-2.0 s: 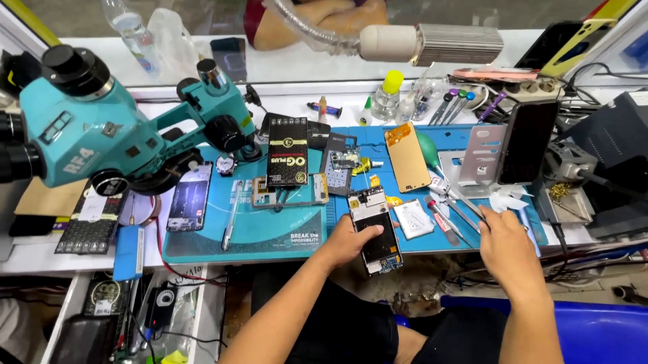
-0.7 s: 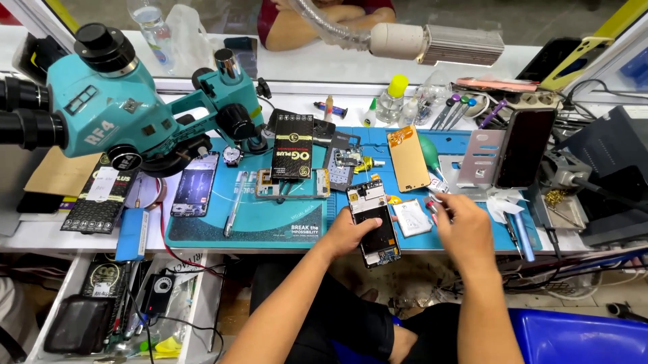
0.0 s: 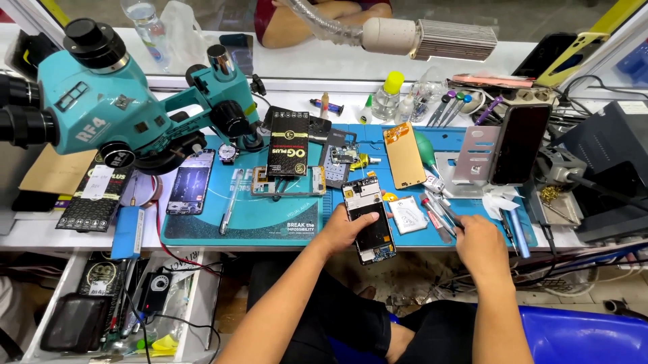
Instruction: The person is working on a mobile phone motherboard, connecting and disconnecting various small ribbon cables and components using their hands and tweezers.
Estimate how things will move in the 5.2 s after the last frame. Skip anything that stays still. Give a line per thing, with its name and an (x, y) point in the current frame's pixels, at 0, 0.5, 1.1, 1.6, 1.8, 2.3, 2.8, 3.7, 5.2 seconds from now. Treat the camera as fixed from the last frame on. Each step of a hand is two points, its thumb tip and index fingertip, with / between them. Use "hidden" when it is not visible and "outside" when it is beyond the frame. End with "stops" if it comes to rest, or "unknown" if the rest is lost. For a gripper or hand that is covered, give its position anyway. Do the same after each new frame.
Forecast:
metal tweezers: (446, 212) (488, 205) (422, 216) (421, 217) (421, 218) (426, 220) (431, 222) (466, 231) (466, 231)
right hand: (458, 228)/(458, 220) (480, 211)/(477, 204) (406, 211)/(414, 209) (405, 212)/(413, 211) (405, 212)/(413, 211) (411, 215)/(420, 216) (415, 215)/(424, 216) (420, 220)/(401, 200) (410, 235)/(390, 204)

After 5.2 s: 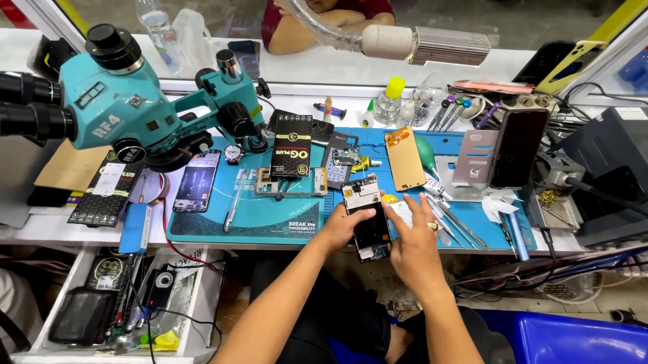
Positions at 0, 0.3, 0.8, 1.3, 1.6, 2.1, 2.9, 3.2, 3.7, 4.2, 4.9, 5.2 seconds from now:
small phone motherboard with white antenna wire: (345, 157) (345, 157) (345, 157) (345, 157) (345, 157) (345, 157) (345, 155) (348, 156) (382, 142) (398, 177) (364, 193) (364, 193)
left hand: (381, 211)/(383, 206) (369, 204)/(376, 194) (368, 204)/(376, 189) (377, 202)/(378, 201) (377, 202)/(378, 201) (383, 214)/(384, 210) (383, 213)/(386, 210) (380, 209)/(382, 207) (378, 211)/(379, 205) (378, 220)/(383, 206) stops
right hand: (406, 234)/(386, 204) (435, 226)/(426, 243) (412, 243)/(411, 244) (405, 226)/(413, 222) (412, 220)/(419, 213) (425, 210)/(422, 206) (356, 168)/(351, 144) (357, 165)/(352, 144) (388, 157)/(395, 135) (405, 192)/(412, 166) (379, 207)/(375, 181) (379, 208)/(374, 181)

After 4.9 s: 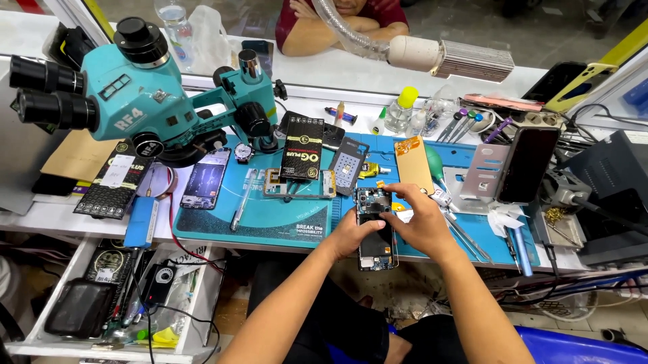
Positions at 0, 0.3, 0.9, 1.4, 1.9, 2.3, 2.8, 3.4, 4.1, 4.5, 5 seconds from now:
left hand: (386, 226)/(387, 212) (386, 228)/(386, 215) (389, 231)/(391, 217) (388, 229)/(388, 216) (387, 228)/(387, 215) (388, 230)/(386, 216) (386, 219)/(387, 218) (381, 214)/(386, 219) (392, 219)/(397, 226) (392, 220)/(395, 226) (381, 221)/(383, 220)
right hand: (387, 216)/(386, 189) (387, 216)/(385, 189) (384, 212)/(375, 203) (386, 213)/(375, 209) (389, 216)/(377, 208) (388, 215)/(374, 207) (401, 218)/(376, 211) (402, 210)/(377, 195) (398, 198)/(398, 182) (382, 196)/(389, 179) (391, 214)/(384, 187)

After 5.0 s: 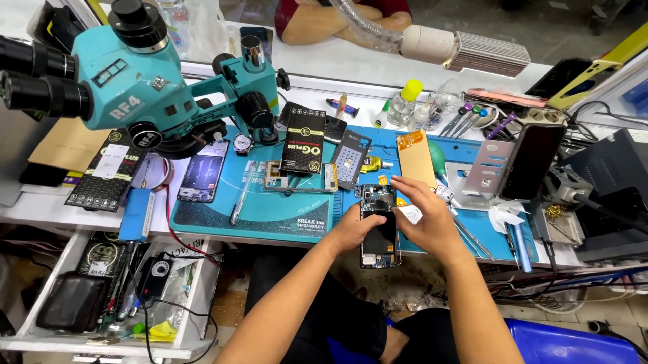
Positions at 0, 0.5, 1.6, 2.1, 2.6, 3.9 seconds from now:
small phone motherboard with white antenna wire: (378, 198) (382, 201) (380, 200) (384, 202) (385, 200) (411, 218)
right hand: (395, 209)/(389, 182) (391, 216)/(389, 189) (395, 217)/(392, 180) (394, 220)/(391, 184) (394, 219)/(393, 188) (416, 215)/(418, 208)

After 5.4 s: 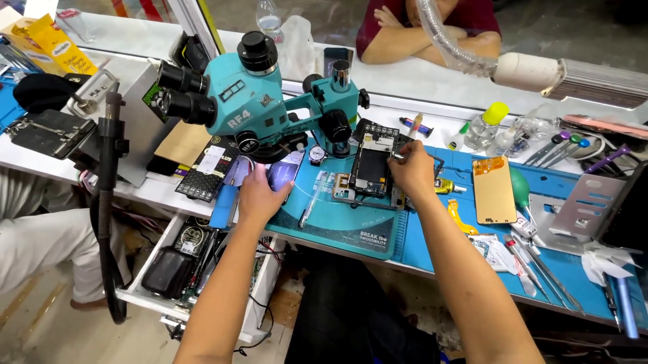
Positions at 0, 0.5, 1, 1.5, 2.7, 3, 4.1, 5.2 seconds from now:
dark phone frame with silver top plate: (283, 172) (259, 183) (352, 246) (418, 235) (428, 242) stops
metal tweezers: (545, 276) (545, 276) (545, 276) hidden (540, 272) (539, 270) (509, 278) (467, 252)
left hand: (291, 185)/(268, 173) (280, 200)/(251, 169) (358, 262)/(354, 226) (419, 230)/(417, 205) (432, 233)/(430, 197) (425, 234)/(424, 204) (424, 225)/(422, 207) (425, 222)/(427, 204)
right hand: (391, 163)/(401, 155) (470, 273)/(474, 270) (555, 318)/(556, 315) (501, 258)/(498, 254) (559, 293)/(560, 285) (548, 291)/(548, 284) (485, 254)/(495, 259) (443, 228)/(447, 234)

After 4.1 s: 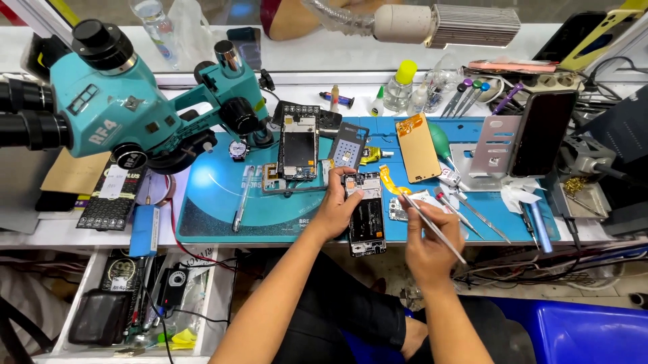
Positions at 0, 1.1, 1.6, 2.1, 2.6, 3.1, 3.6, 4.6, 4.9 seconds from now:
metal tweezers: (434, 229) (396, 213) (390, 209) (386, 216) (427, 200) (375, 200) (370, 203) (433, 194) (415, 203)
left hand: (360, 195)/(353, 177) (359, 192)/(357, 173) (360, 193)/(358, 175) (358, 192)/(358, 174) (373, 195)/(371, 181) (372, 193)/(376, 174) (375, 215)/(374, 170) (374, 201)/(375, 174) (376, 212)/(379, 200)
right hand: (413, 210)/(422, 213) (372, 194)/(377, 200) (369, 193)/(374, 199) (367, 196)/(372, 202) (414, 188)/(410, 179) (381, 192)/(376, 182) (381, 200)/(378, 190) (416, 175)/(409, 169) (394, 198)/(404, 216)

